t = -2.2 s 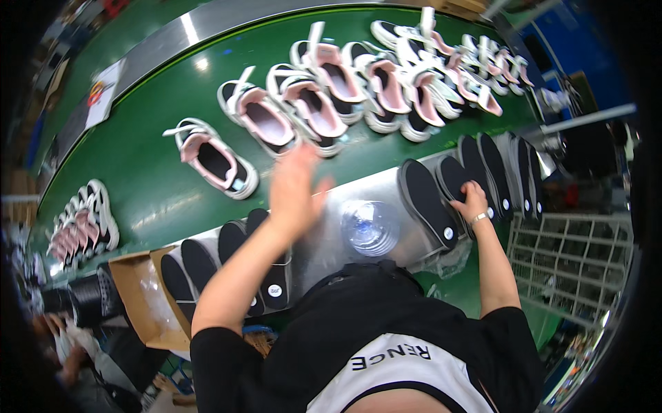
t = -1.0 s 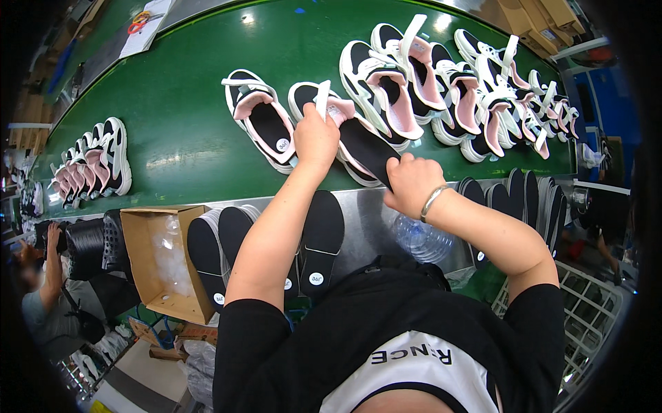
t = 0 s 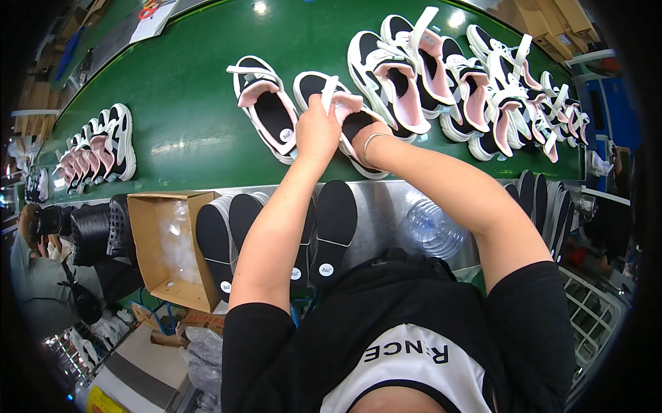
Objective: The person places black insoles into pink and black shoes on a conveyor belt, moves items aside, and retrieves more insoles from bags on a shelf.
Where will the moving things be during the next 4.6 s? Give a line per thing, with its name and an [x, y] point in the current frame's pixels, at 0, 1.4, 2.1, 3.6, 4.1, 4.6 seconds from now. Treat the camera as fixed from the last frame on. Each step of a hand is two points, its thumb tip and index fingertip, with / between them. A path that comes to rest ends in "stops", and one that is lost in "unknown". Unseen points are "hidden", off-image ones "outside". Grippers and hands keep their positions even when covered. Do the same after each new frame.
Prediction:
pink and black shoe: [341, 122] [312, 93] stops
pink and black shoe: [388, 86] [392, 92] [395, 111] [393, 112] [400, 120] [374, 100]
black insole: [356, 126] [327, 95] [327, 95] [327, 95] [327, 95] hidden
black insole: hidden [502, 205] [402, 114] [406, 123] [412, 134] [386, 103]
left hand: [333, 104]/[323, 104] [393, 90]/[366, 71] [393, 80]/[386, 90] [403, 113]/[384, 87] [386, 85]/[390, 92] [357, 58]/[355, 63]
right hand: [371, 157]/[371, 155] [496, 229]/[509, 215] [415, 135]/[416, 129] [432, 163]/[424, 158] [407, 103]/[398, 87] [448, 151]/[444, 149]

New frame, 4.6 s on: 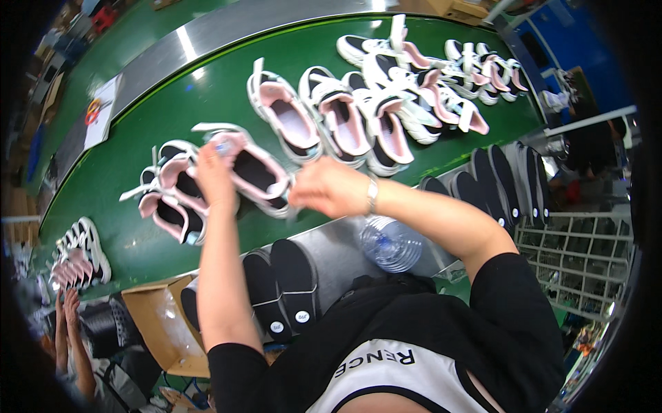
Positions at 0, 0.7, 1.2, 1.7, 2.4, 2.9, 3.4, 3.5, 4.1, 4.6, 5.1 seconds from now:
pink and black shoe: [284, 116] [278, 112] [270, 118] [278, 115] [348, 127] [367, 137] [356, 151] [354, 152] stops
pink and black shoe: [452, 106] [448, 102] [453, 105] [491, 104] stops
black insole: [254, 171] [237, 178] stops
black insole: hidden [480, 204] [480, 204] [480, 204] [480, 204] [481, 193] [477, 188] [438, 182] [377, 158] [364, 155] [364, 154]
left hand: [212, 145]/[218, 147] [329, 140]/[292, 126] [312, 155]/[284, 139] [330, 146]/[299, 143] [392, 144]/[373, 141] [351, 142]/[327, 121] [343, 124]/[332, 122] [347, 126]/[337, 127] [342, 128]/[332, 138] stops
right hand: [301, 205]/[298, 204] [475, 119]/[475, 104] [478, 97]/[477, 97] [450, 90]/[450, 70] [475, 105]/[479, 96] [481, 221]/[490, 207] [473, 186]/[475, 200] [435, 179]/[437, 189] [400, 178]/[404, 174] [375, 177]/[377, 175] [380, 179]/[377, 179]

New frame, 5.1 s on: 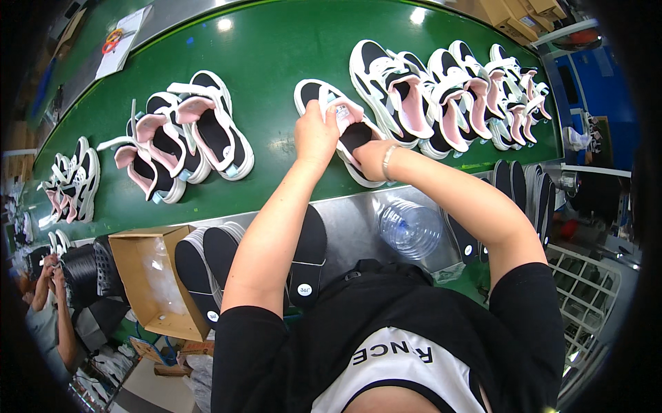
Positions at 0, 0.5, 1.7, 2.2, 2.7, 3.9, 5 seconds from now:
pink and black shoe: [341, 132] [343, 131] [279, 122] stops
pink and black shoe: [389, 93] [389, 93] [390, 110] [382, 122] [373, 123] [371, 126] [365, 129]
black insole: [356, 137] [354, 151] [280, 131] stops
black insole: hidden hidden [461, 202] [470, 173] [393, 133] [385, 127] [383, 132]
left hand: [333, 108]/[322, 115] [327, 105]/[333, 113] [412, 162]/[407, 148] [385, 87]/[374, 98] [382, 99]/[369, 102] [373, 133]/[355, 105] [371, 140]/[363, 123]
right hand: [367, 167]/[364, 167] [354, 146]/[349, 131] [459, 229]/[472, 216] [487, 199]/[487, 192] [401, 156]/[405, 147] [378, 145]/[373, 131] [378, 152]/[385, 149]

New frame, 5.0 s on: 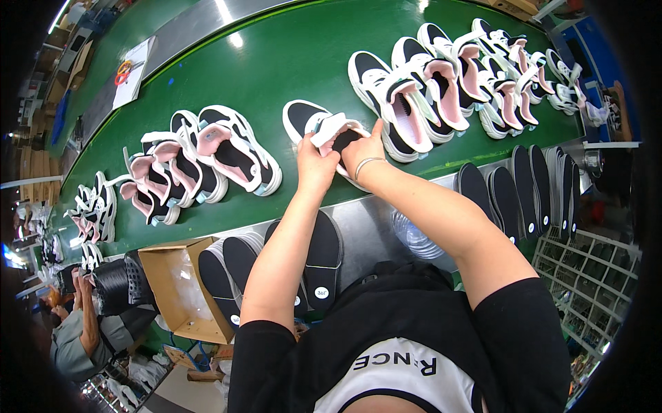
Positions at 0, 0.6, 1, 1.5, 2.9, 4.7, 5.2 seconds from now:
pink and black shoe: [329, 141] [307, 137] [283, 136] stops
pink and black shoe: [390, 106] [390, 106] [391, 106] [390, 126] [370, 134] stops
black insole: [346, 142] [318, 151] [285, 145] stops
black insole: [506, 201] [512, 193] [513, 191] [518, 192] [394, 132] [399, 137] [389, 135]
left hand: [331, 153]/[324, 137] [295, 141]/[293, 124] [402, 150]/[402, 125] [399, 117]/[379, 92] [377, 122]/[363, 116] [366, 119]/[358, 120] [366, 117]/[360, 118]
right hand: [341, 164]/[352, 159] [445, 162]/[441, 155] [501, 216]/[515, 202] [514, 185]/[512, 186] [401, 156]/[400, 155] [408, 165]/[402, 162] [388, 156]/[389, 155]

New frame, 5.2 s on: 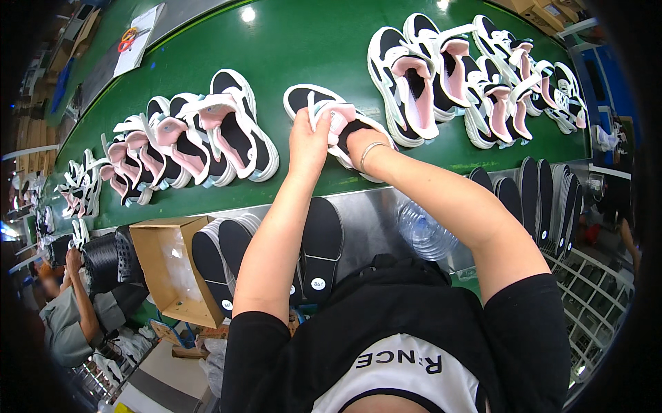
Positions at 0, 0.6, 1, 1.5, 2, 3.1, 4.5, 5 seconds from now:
pink and black shoe: [336, 129] [335, 132] [328, 128] [292, 116] stops
pink and black shoe: [402, 88] [402, 88] [402, 88] [398, 86] [408, 112] [398, 117] [403, 122] [402, 122]
black insole: [353, 133] [342, 130] [333, 127] [304, 125] stops
black insole: [475, 206] [475, 206] [475, 206] [475, 206] [502, 193] [434, 134] [431, 133] [418, 125]
left hand: [327, 113]/[324, 114] [312, 103]/[325, 110] [294, 87]/[301, 99] [416, 149]/[413, 131] [414, 86]/[400, 75] [407, 119]/[406, 99] [408, 130]/[397, 115] [408, 134]/[397, 115]
right hand: [355, 155]/[357, 153] [346, 149]/[341, 136] [358, 149]/[356, 146] [476, 217]/[480, 203] [501, 219]/[510, 211] [454, 146]/[454, 139] [448, 163]/[450, 157] [409, 148]/[410, 142]

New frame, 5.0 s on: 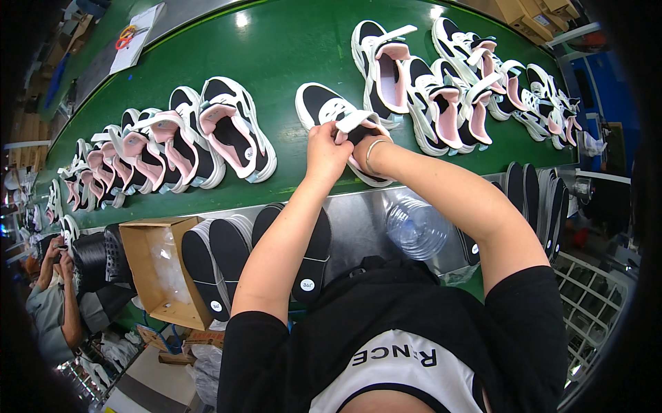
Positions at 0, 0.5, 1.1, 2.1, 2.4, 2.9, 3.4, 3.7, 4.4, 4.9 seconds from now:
pink and black shoe: [344, 132] [345, 132] [348, 131] [318, 109] stops
pink and black shoe: [381, 72] [381, 72] [381, 72] [388, 74] [397, 111] [396, 125] [385, 120] [377, 120] [380, 123] [384, 124]
black insole: [360, 134] [360, 134] hidden [310, 121] stops
black insole: [486, 219] [486, 219] [486, 219] [486, 219] [502, 203] [507, 210] [383, 127] [394, 138] [381, 131] [386, 130]
left hand: [345, 144]/[336, 126] [345, 141]/[338, 124] [335, 111]/[342, 112] [385, 112]/[380, 90] [417, 156]/[409, 138] [394, 95]/[376, 90] [377, 99]/[368, 91] [375, 99]/[360, 98] [386, 104]/[377, 105] [385, 101]/[375, 101]
right hand: [350, 158]/[354, 152] [371, 169]/[369, 160] [366, 148]/[357, 132] [452, 225]/[455, 220] [496, 225]/[509, 212] [504, 200]/[499, 203] [399, 152]/[397, 146] [424, 176]/[423, 173] [393, 154]/[389, 148] [401, 160]/[397, 155]

